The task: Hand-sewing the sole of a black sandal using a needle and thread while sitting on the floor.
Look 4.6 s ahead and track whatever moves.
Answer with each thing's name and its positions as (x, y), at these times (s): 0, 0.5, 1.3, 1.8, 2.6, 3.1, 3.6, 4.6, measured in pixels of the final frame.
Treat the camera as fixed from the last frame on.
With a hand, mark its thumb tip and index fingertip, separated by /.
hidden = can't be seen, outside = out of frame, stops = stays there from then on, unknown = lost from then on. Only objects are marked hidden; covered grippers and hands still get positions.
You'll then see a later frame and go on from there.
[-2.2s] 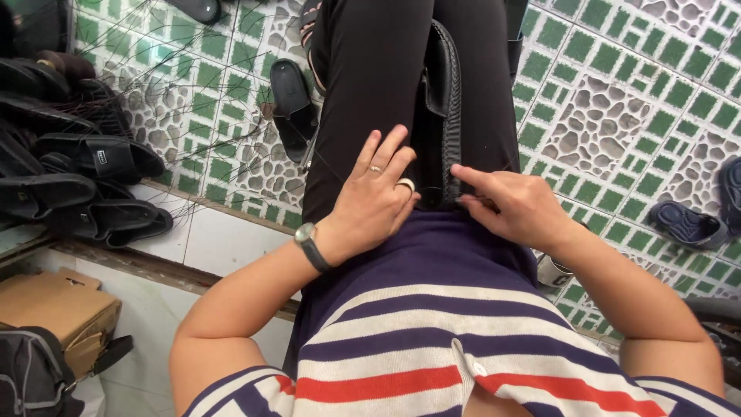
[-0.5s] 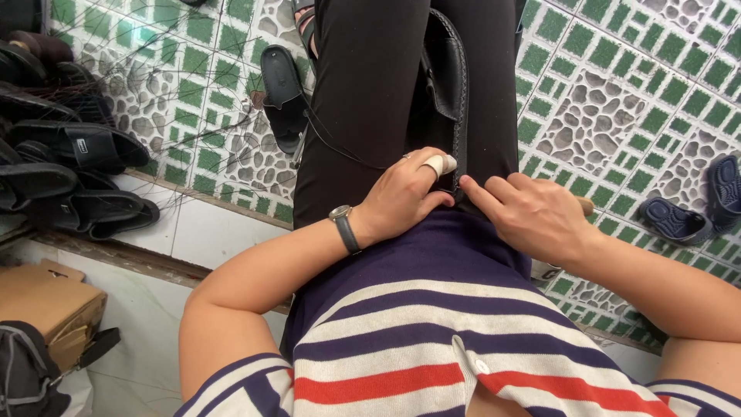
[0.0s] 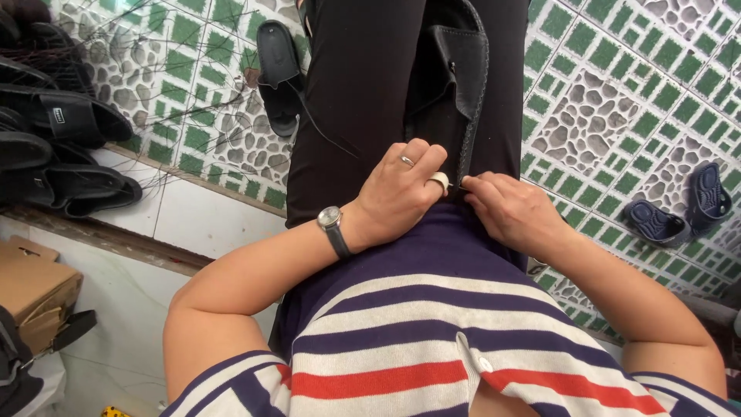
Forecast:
black slide sandal: (454, 98) (459, 93) (472, 93) (463, 90) (465, 94) (461, 94) (466, 89) (459, 91)
wooden-handled sewing awl: (492, 197) (496, 194) (507, 211) (589, 184) (507, 200) (483, 202) (486, 179) (475, 184)
black sewing thread: (330, 137) (442, 178) (357, 143) (509, 186) (443, 180) (437, 157) (391, 137) (348, 129)
left hand: (459, 192)/(430, 189) (461, 191)/(463, 156) (449, 206)/(463, 154) (463, 195)/(457, 141) (426, 184)/(414, 170) (432, 112)/(436, 133) (274, 61)/(276, 44) (460, 196)/(435, 188)
right hand: (471, 197)/(467, 180) (482, 195)/(469, 173) (474, 213)/(470, 211) (563, 195)/(563, 197) (483, 196)/(488, 159) (471, 172)/(455, 157) (496, 181)/(475, 163) (475, 190)/(468, 174)

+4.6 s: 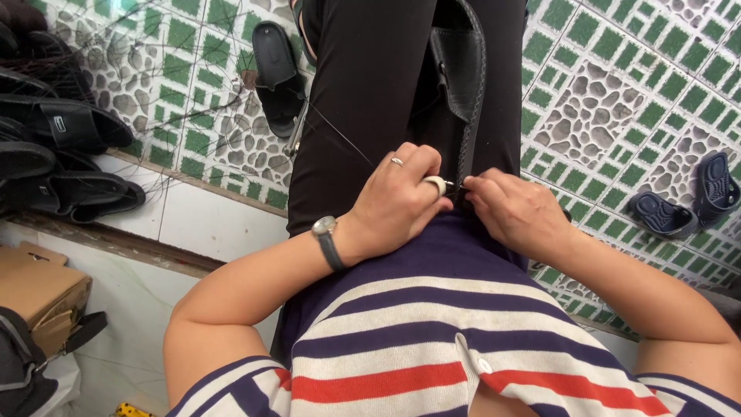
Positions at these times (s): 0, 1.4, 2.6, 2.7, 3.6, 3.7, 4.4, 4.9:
wooden-handled sewing awl: (475, 191) (505, 199) (476, 213) (480, 210) (483, 190) (483, 190) (465, 183) (483, 189)
black sewing thread: (345, 139) hidden (465, 188) (450, 171) (340, 152) (339, 152) (339, 152) (346, 159)
left hand: (458, 205)/(433, 197) (464, 225)/(459, 175) (466, 175)/(469, 196) (447, 129)/(448, 148) (451, 203)/(441, 160) (452, 201)/(441, 160) (450, 196)/(428, 188) (452, 206)/(456, 161)
right hand: (474, 197)/(468, 181) (479, 205)/(479, 206) (478, 189)/(462, 175) (481, 182)/(459, 166) (497, 187)/(468, 174) (496, 189)/(467, 174) (474, 191)/(470, 175) (485, 191)/(473, 174)

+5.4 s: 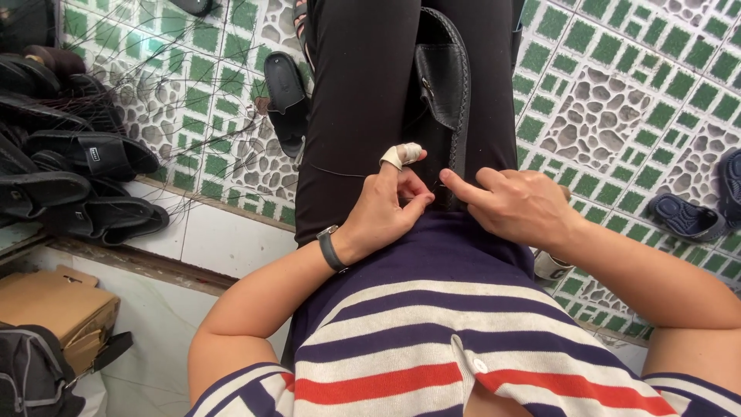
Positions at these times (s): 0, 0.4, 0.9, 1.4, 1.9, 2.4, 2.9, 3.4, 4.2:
black slide sandal: (446, 107) (447, 108) (439, 108) (421, 121) (404, 153) (374, 154) (389, 127) (389, 128) (382, 126)
wooden-handled sewing awl: (556, 193) (475, 193) (502, 186) (483, 184) (465, 182) (443, 180) (405, 214) (410, 211) (391, 208)
left hand: (427, 196)/(424, 153) (447, 199)/(447, 159) (457, 214)/(457, 164) (380, 154)/(376, 153) (423, 226)/(380, 145) (389, 247)/(363, 159) (391, 229)/(366, 153) (382, 228)/(370, 151) (381, 238)/(370, 167)
right hand: (475, 195)/(447, 171) (486, 199)/(462, 180) (499, 198)/(488, 158) (680, 152)/(670, 138) (468, 183)/(455, 148) (434, 194)/(425, 156) (422, 219)/(397, 197) (423, 217)/(390, 193) (397, 217)/(368, 188)

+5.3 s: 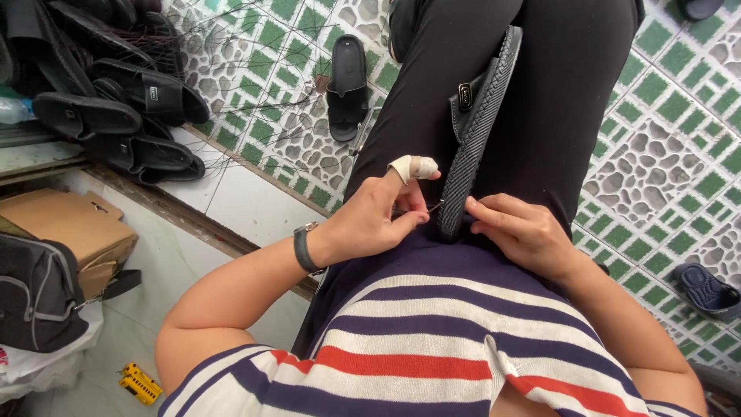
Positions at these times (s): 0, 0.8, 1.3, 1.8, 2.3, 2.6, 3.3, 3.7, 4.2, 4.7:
black slide sandal: (478, 130) (491, 118) (492, 116) (475, 101) (492, 116) (487, 117) (474, 115) (483, 122) (538, 140) (552, 132)
wooden-handled sewing awl: (475, 215) (496, 215) (501, 205) (497, 204) (493, 203) (512, 212) (565, 197) (513, 226) (578, 218) (582, 216)
black sewing thread: (433, 207) hidden hidden (501, 192) (550, 199) (527, 198) (509, 191) hidden hidden hidden
left hand: (424, 217)/(435, 172) (477, 209)/(473, 174) (476, 214)/(473, 141) (449, 202)/(480, 140) (477, 214)/(472, 130) (478, 219)/(473, 142) (475, 221)/(460, 128) (483, 240)/(470, 141) (496, 225)/(509, 182) (485, 190)/(490, 168)
right hand: (471, 224)/(463, 201) (509, 220)/(480, 189) (489, 215)/(496, 169) (691, 244)/(696, 233) (505, 218)/(491, 185) (511, 214)/(502, 173) (560, 200)/(561, 183) (491, 222)/(484, 212) (546, 215)/(551, 194) (553, 216)/(556, 195)

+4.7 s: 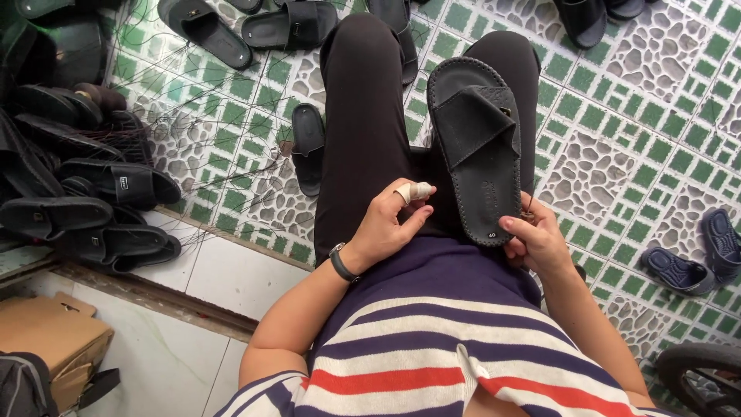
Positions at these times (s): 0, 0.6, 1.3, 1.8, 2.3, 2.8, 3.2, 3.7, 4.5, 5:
black slide sandal: (476, 151) outside outside outside outside outside outside outside outside hidden
black slide sandal: (308, 148) (308, 148) (308, 148) (308, 148) (293, 161) (293, 166) (307, 25) (486, 173) (518, 196) (507, 198)
wooden-handled sewing awl: (528, 215) (492, 131) (444, 121) (542, 204) (519, 225) (595, 226) (566, 275) (539, 240) (571, 227) (572, 228)
black sewing thread: hidden hidden (140, 228) (140, 228) (140, 228) (163, 209) hidden hidden (713, 287) (628, 198)
left hand: (434, 210)/(434, 190) (425, 216)/(424, 200) (405, 207)/(409, 191) (271, 164)/(264, 156) (311, 178)/(305, 161) (290, 146)/(282, 149) (422, 243)/(373, 194) (517, 216)/(522, 197) (523, 255)/(524, 234) (518, 199)/(522, 164)
right hand: (504, 220)/(503, 201) (509, 53)/(504, 64) (412, 78)/(417, 53) (539, 144)/(521, 142) (514, 173)/(502, 172) (579, 205)/(561, 200) (584, 222)/(571, 211) (508, 242)/(525, 203) (540, 224)/(542, 201) (536, 224)/(536, 203)

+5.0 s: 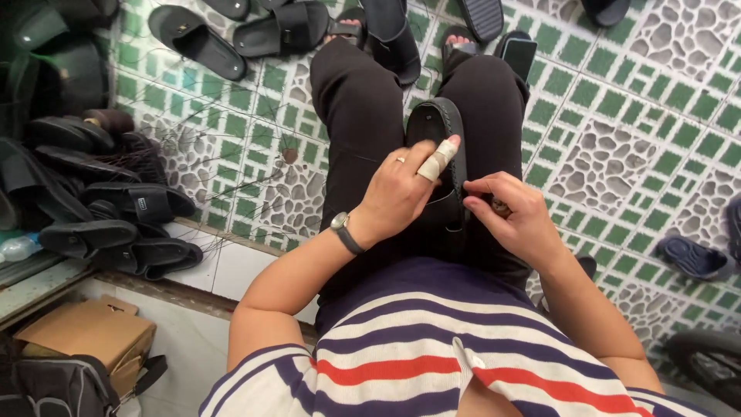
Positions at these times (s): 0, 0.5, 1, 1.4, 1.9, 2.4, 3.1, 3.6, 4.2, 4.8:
black slide sandal: (438, 180) (409, 157) (407, 160) (404, 162) (400, 160) (394, 161) (410, 152) (405, 159) stops
wooden-handled sewing awl: (498, 205) (459, 154) (466, 161) (521, 162) (439, 167) (443, 168) (448, 170) (447, 167) (445, 164) (446, 155)
black sewing thread: (446, 185) (340, 146) (367, 133) (320, 149) (271, 166) (305, 151) (365, 145) (292, 96) (307, 97) (334, 120)
left hand: (446, 181)/(444, 147) (309, 145)/(297, 130) (422, 173)/(418, 140) (425, 171)/(411, 148) (400, 174)/(407, 163) (410, 171)/(410, 148) (401, 184)/(398, 131) (292, 127)/(257, 95) (361, 109)/(370, 119) (371, 161)/(370, 124)
right hand: (465, 203)/(466, 183) (476, 153)/(451, 145) (474, 157)/(445, 149) (458, 164)/(436, 150) (435, 174)/(431, 156) (514, 177)/(462, 152) (422, 177)/(420, 175) (577, 132)/(563, 104) (447, 144)/(416, 137) (456, 156)/(426, 142)

